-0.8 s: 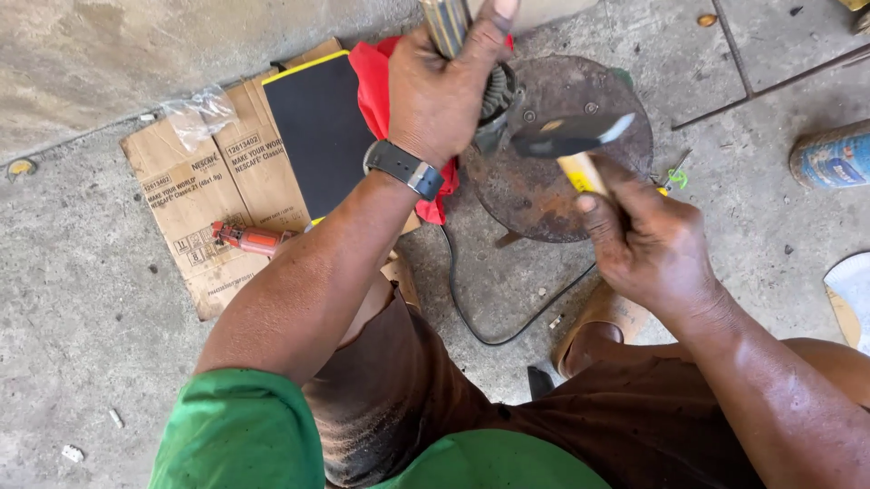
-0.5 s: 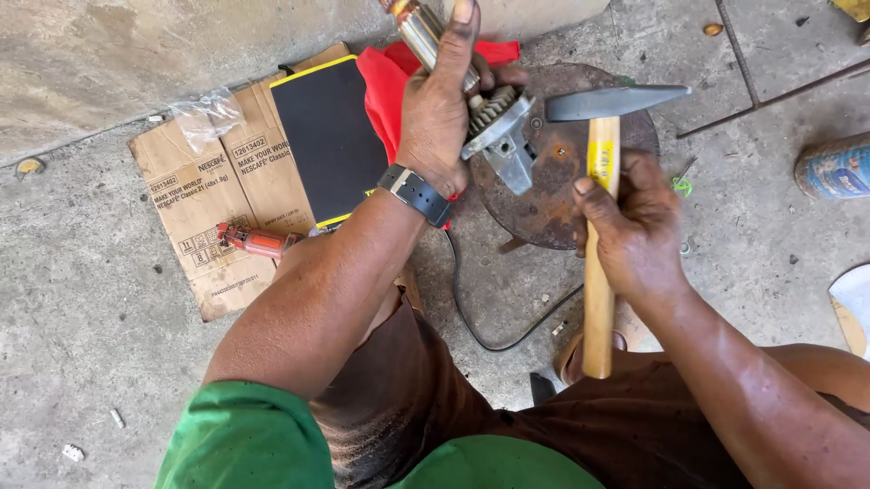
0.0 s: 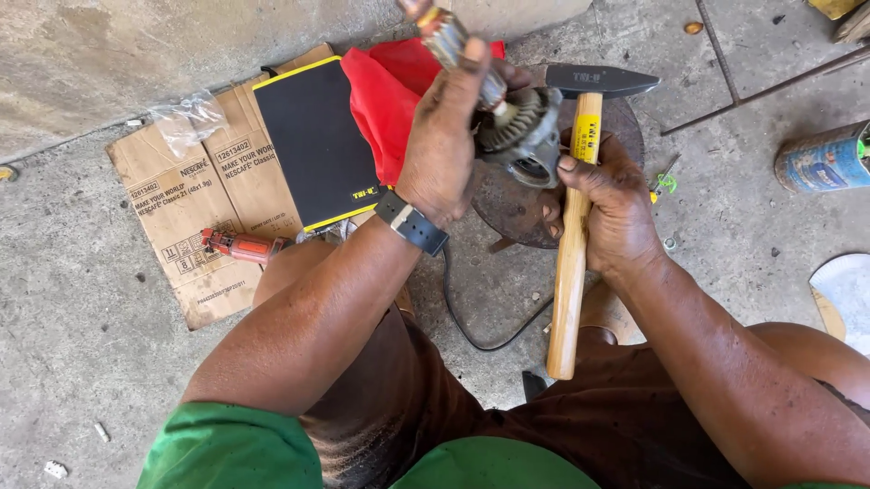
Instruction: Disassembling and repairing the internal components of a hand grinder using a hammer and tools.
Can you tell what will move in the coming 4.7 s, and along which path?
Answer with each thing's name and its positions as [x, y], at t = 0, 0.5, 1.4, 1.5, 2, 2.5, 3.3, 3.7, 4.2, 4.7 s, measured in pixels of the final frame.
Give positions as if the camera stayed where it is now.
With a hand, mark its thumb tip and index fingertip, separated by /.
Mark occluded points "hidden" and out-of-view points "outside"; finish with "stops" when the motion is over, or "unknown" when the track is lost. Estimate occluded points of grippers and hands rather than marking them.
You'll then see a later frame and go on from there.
hammer with wooden handle: [579, 190] [589, 203] [587, 230] [586, 230] [597, 213] [600, 147] hidden hidden [619, 159] [619, 159]
grinder armature with metal gear housing: [492, 103] [569, 141] [585, 147] [585, 147] [586, 157] [548, 143] [540, 111] [535, 114] [549, 153] [565, 169]
left hand: [477, 56]/[518, 74] [597, 180]/[590, 130] [609, 200]/[572, 155] [613, 198]/[571, 151] [629, 188]/[564, 166] [596, 121]/[567, 142] [580, 108]/[566, 112] [579, 149]/[558, 109] [589, 171]/[591, 140] [603, 212]/[589, 151]
right hand: [562, 165]/[568, 148] [592, 162]/[586, 148] [549, 185]/[544, 168] [553, 178]/[547, 167] [571, 153]/[581, 163] [596, 153]/[603, 121] [603, 165]/[596, 104] [588, 186]/[596, 98] [563, 210]/[570, 145] [588, 208]/[547, 152]

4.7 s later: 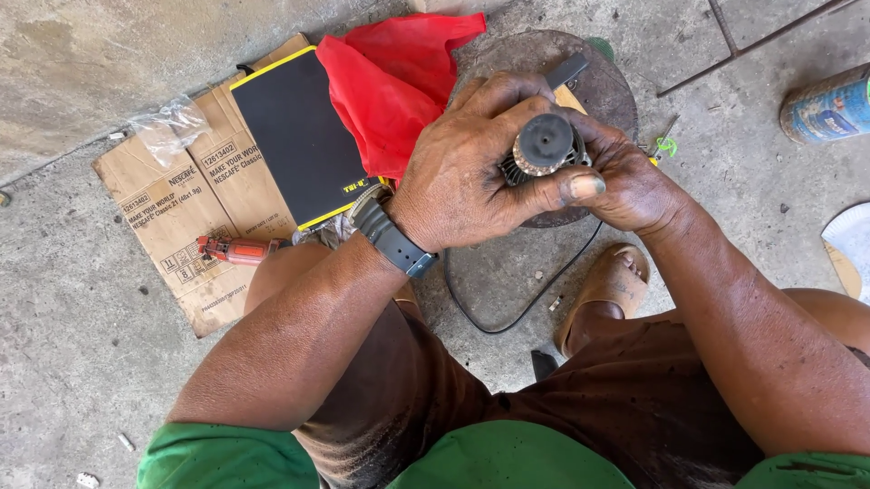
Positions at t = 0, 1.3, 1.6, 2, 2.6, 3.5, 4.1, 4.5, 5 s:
grinder armature with metal gear housing: [544, 147] [521, 143] [517, 149] [553, 184] [560, 188] [529, 146] [533, 144] [537, 129] [565, 135]
left hand: [583, 190]/[566, 126] [583, 152]/[545, 146] [571, 125]/[548, 146] [494, 176]/[536, 153] [565, 177]/[571, 174] [536, 131]/[546, 124] [551, 144]/[486, 86] [558, 155]/[489, 65] [574, 178]/[521, 74]
right hand: [570, 186]/[527, 129] [511, 203]/[500, 139] [502, 218]/[491, 133] [575, 215]/[536, 139] [621, 129]/[607, 83] [590, 104]/[592, 75] [596, 104]/[599, 76] [591, 107]/[603, 75] [610, 133]/[637, 115]

